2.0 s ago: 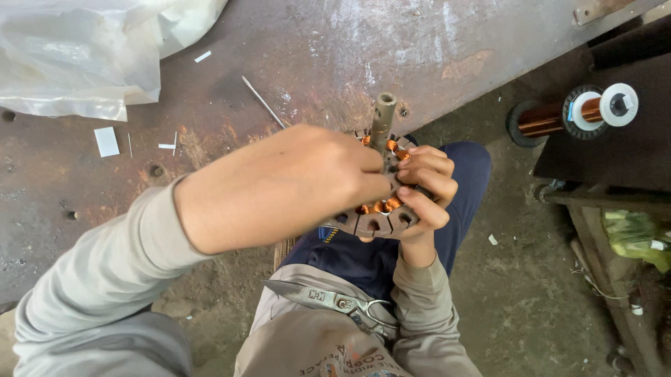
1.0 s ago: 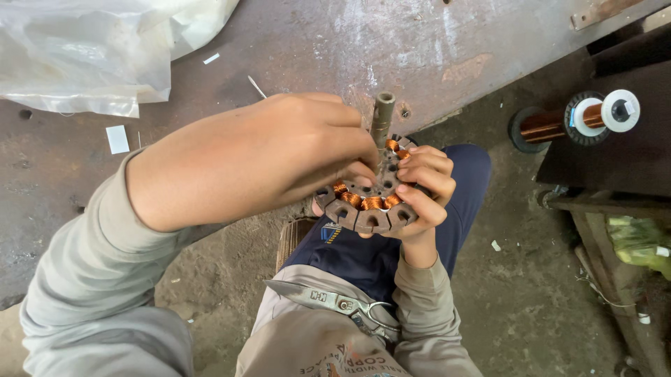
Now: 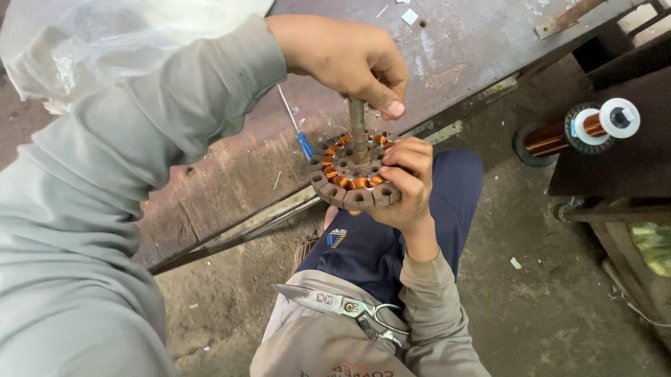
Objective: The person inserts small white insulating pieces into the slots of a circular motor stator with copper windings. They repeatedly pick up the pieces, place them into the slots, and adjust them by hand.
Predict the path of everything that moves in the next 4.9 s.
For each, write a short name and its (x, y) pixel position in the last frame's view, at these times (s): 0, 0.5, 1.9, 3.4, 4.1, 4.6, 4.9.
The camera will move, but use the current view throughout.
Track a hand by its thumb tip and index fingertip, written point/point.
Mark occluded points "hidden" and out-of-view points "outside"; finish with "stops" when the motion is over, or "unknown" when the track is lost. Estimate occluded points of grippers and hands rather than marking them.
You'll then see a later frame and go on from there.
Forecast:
circular motor stator with copper windings and shaft: (359, 170) (368, 163) (374, 157) (369, 159) (362, 122) (356, 75) (353, 88)
left hand: (395, 116)/(379, 115) (351, 112)/(339, 115) (341, 178)/(337, 154) (353, 87)/(360, 76) (364, 180)/(372, 103) (350, 90)/(345, 43) (335, 105)/(349, 75)
right hand: (342, 210)/(388, 171) (347, 202)/(396, 164) (352, 185)/(399, 159) (352, 186)/(392, 166) (357, 137)/(388, 91) (373, 88)/(394, 45) (362, 105)/(384, 89)

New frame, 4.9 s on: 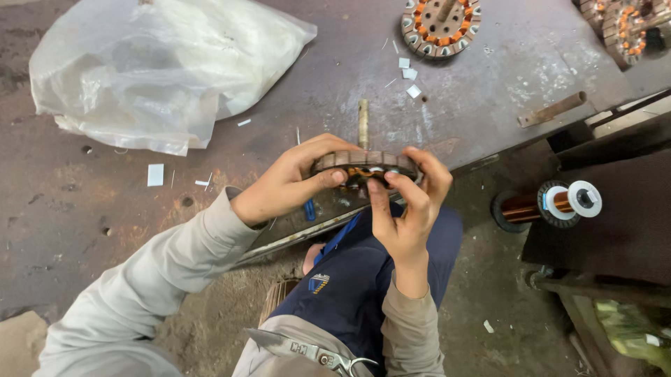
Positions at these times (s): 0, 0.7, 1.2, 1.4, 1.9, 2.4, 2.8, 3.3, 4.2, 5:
circular motor stator with copper windings and shaft: (364, 168) (368, 170) (378, 163) (383, 160) (377, 164) (376, 164) (366, 160) (370, 172) (363, 174) (355, 171)
small white insulating piece: (413, 91) (413, 91) (413, 91) (413, 91) (413, 91) (413, 91) (413, 91) (416, 94) (390, 183) (370, 192)
left hand: (346, 180)/(360, 155) (357, 182)/(369, 151) (353, 184)/(362, 156) (355, 184)/(364, 156) (358, 188)/(359, 162) (350, 179)/(358, 163) (349, 184)/(362, 164) (342, 192)/(367, 176) (347, 198)/(361, 181) (349, 190)/(361, 160)
right hand: (369, 182)/(392, 174) (379, 173)/(388, 173) (388, 171)/(395, 170) (385, 169)/(393, 168) (384, 173)/(395, 172) (380, 175)/(390, 173) (404, 172)/(413, 160) (409, 94)/(420, 88) (390, 177)/(400, 174) (378, 191)/(375, 186)

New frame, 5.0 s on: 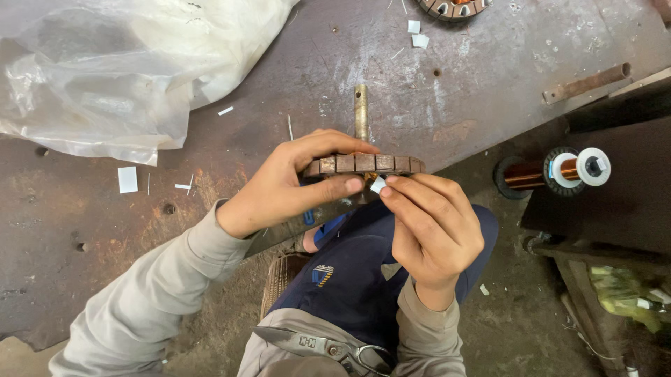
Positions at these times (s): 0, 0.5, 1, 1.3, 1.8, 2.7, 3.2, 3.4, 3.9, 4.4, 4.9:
circular motor stator with copper windings and shaft: (364, 165) (370, 173) (354, 174) (346, 179) (356, 176) (359, 174) (366, 192) (369, 205) (373, 203) (374, 140) (376, 135)
small white insulating piece: (377, 184) (345, 180) (283, 189) (262, 207) (294, 227) (317, 219) (342, 203) (349, 192) (363, 165) hidden hidden
small white insulating piece: (417, 40) (417, 40) (417, 40) (417, 40) (417, 40) (417, 40) (417, 40) (417, 40) (417, 40) (417, 40) (419, 81)
left hand: (356, 188)/(370, 151) (367, 195)/(373, 159) (362, 196)/(362, 160) (356, 197)/(356, 162) (358, 200)/(363, 162) (362, 204)/(365, 165) (372, 220)/(357, 176) (370, 241)/(363, 201) (372, 252)/(370, 207) (377, 156)/(374, 114) (374, 151)/(364, 119)
right hand: (391, 190)/(389, 187) (397, 192)/(396, 188) (394, 188)/(382, 185) (384, 191)/(369, 189) (399, 213)/(371, 191) (395, 200)/(382, 185) (370, 234)/(395, 164) (378, 261)/(401, 196) (387, 264)/(407, 203) (446, 33)/(453, 27) (450, 27)/(455, 24)

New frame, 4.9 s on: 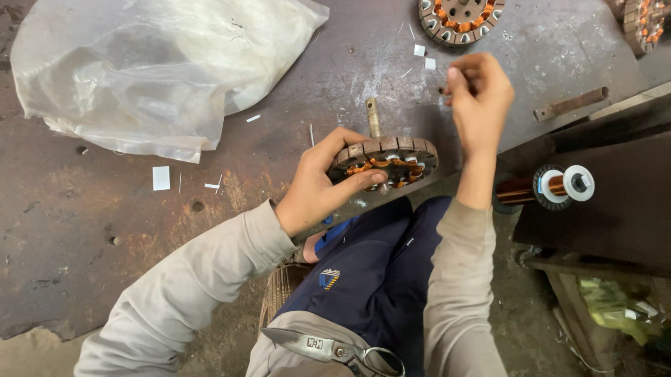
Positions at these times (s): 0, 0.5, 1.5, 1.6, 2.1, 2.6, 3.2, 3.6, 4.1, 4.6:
circular motor stator with copper windings and shaft: (383, 163) (384, 163) (375, 185) (378, 188) (377, 194) (379, 200) (384, 198) (382, 197) (384, 198) (377, 200)
small white insulating piece: (421, 114) (427, 174) (402, 200) (401, 203) (392, 213) (395, 221) (402, 217) (408, 215) (405, 217) (404, 211)
left hand: (381, 178)/(372, 148) (380, 184)/(374, 148) (375, 207)/(384, 172) (376, 210)/(383, 174) (375, 215)/(384, 179) (375, 224)/(389, 184) (381, 222)/(392, 183) (386, 219)/(394, 184) (384, 221)/(394, 185) (383, 219)/(388, 186)
right hand: (449, 68)/(454, 65) (424, 178)/(444, 169) (410, 198)/(413, 194) (410, 204)/(411, 201) (404, 216)/(404, 208) (399, 215)/(409, 217) (409, 206)/(413, 215) (414, 212)/(420, 214) (412, 211)/(418, 219) (416, 216)/(409, 220)

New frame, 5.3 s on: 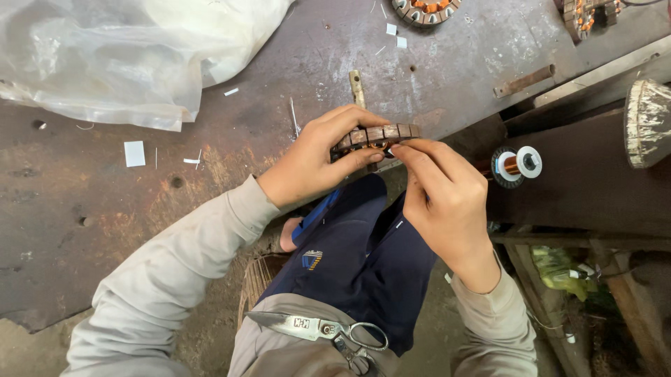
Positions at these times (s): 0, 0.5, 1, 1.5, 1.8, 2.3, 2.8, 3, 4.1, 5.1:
circular motor stator with copper windings and shaft: (372, 140) (377, 133) (382, 143) (384, 143) (383, 139) (379, 145) (382, 141) (381, 141) (383, 143) (384, 151)
small white insulating piece: (389, 151) (404, 139) (404, 152) (402, 150) (400, 145) (400, 152) (395, 146) (397, 150) (401, 157) (399, 157)
left hand: (376, 157)/(383, 126) (377, 149)/(376, 120) (380, 162)/(384, 128) (384, 160)/(385, 130) (385, 158)/(387, 127) (385, 162)/(389, 132) (383, 158)/(389, 128) (386, 158)/(390, 128) (383, 162)/(389, 137) (385, 166)/(394, 138)
right hand: (413, 163)/(401, 148) (415, 148)/(419, 141) (416, 149)/(418, 150) (420, 152)/(413, 150) (415, 149)/(407, 147) (423, 161)/(412, 159) (413, 164)/(404, 145) (415, 161)/(409, 145) (416, 159)/(413, 158) (413, 162)/(408, 166)

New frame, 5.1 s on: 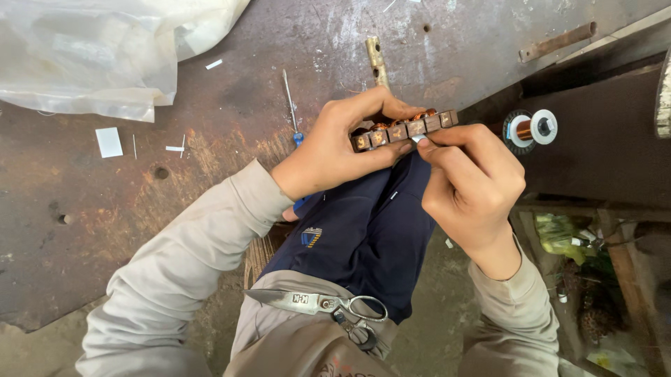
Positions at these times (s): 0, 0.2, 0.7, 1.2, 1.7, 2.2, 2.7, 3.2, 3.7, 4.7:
circular motor stator with copper windings and shaft: (401, 131) (401, 132) (395, 134) (397, 158) (406, 152) (401, 164) (406, 155) (403, 103) (412, 113) (416, 115)
small white insulating piece: outside outside outside outside outside outside outside outside (433, 10) (474, 71)
left hand: (401, 148)/(412, 115) (403, 150)/(411, 115) (401, 165)/(411, 119) (397, 177)/(395, 143) (404, 187)/(409, 154) (396, 199)/(405, 166) (408, 173)/(408, 135) (407, 124)/(401, 86) (417, 134)/(417, 94) (403, 124)/(407, 85)
right hand: (434, 143)/(429, 148) (430, 152)/(422, 152) (418, 157)/(442, 123) (390, 188)/(418, 129) (398, 208)/(427, 146) (399, 214)/(422, 161) (437, 191)/(433, 131) outside (462, 114)/(448, 83) (477, 68)/(494, 67)

